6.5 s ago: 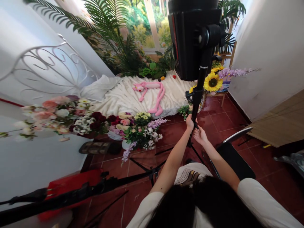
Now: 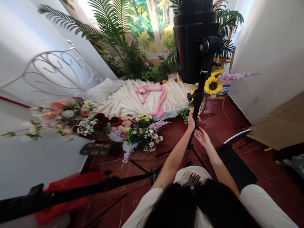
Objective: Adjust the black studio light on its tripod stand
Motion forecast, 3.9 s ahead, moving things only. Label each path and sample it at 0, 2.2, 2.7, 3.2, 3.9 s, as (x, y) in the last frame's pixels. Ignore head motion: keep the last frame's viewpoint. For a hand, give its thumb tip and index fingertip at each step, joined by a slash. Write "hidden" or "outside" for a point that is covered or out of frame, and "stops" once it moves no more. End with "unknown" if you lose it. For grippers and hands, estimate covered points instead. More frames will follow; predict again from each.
black cylindrical studio light on tripod stand: hidden (197, 68) (192, 90) (194, 86) (194, 86)
right hand: (199, 128)/(199, 128) (189, 105)/(194, 99) (189, 116)/(192, 110) (190, 118)/(194, 112) (199, 131)/(199, 127)

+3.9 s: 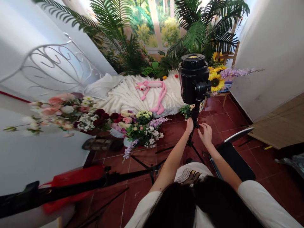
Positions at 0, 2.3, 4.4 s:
left hand: (192, 115)/(195, 119) (66, 193)/(100, 176) (93, 183)/(105, 179)
right hand: (199, 129)/(199, 125) (97, 172)/(113, 166) (84, 197)/(81, 181)

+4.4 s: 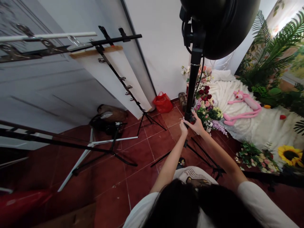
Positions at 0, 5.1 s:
left hand: (182, 117)/(185, 122) (274, 167)/(276, 179)
right hand: (184, 121)/(187, 113) (267, 184)/(271, 194)

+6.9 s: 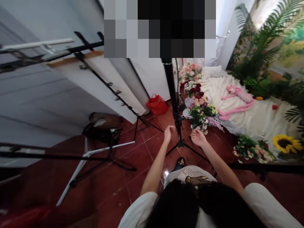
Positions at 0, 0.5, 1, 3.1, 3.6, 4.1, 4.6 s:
black dome reflector light on tripod stand: (168, 68) (175, 59) (176, 59) (179, 45) (178, 46) (177, 47) (165, 47)
left hand: (169, 123)/(175, 128) (170, 114)/(176, 120) (170, 115)/(176, 120) (169, 116)/(179, 119) (169, 116)/(179, 119) (170, 116)/(179, 119) (185, 135)/(188, 137)
right hand: (194, 130)/(196, 130) (183, 118)/(186, 119) (179, 114)/(184, 118) (177, 117)/(177, 111) (182, 116)/(183, 115) (185, 120)/(186, 122) (202, 136)/(200, 138)

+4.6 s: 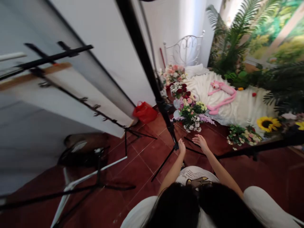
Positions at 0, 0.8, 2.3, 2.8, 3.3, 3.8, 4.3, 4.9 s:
black cylindrical studio light on tripod stand: hidden outside hidden outside (303, 120) outside outside outside
left hand: (180, 136)/(184, 138) (261, 136)/(262, 150) unknown
right hand: (197, 134)/(195, 136) (257, 160)/(249, 160) (274, 145)/(287, 148) (281, 130)/(297, 129) (257, 141)/(269, 140) (258, 140)/(268, 140) (253, 159)/(256, 165) (258, 156)/(255, 163)

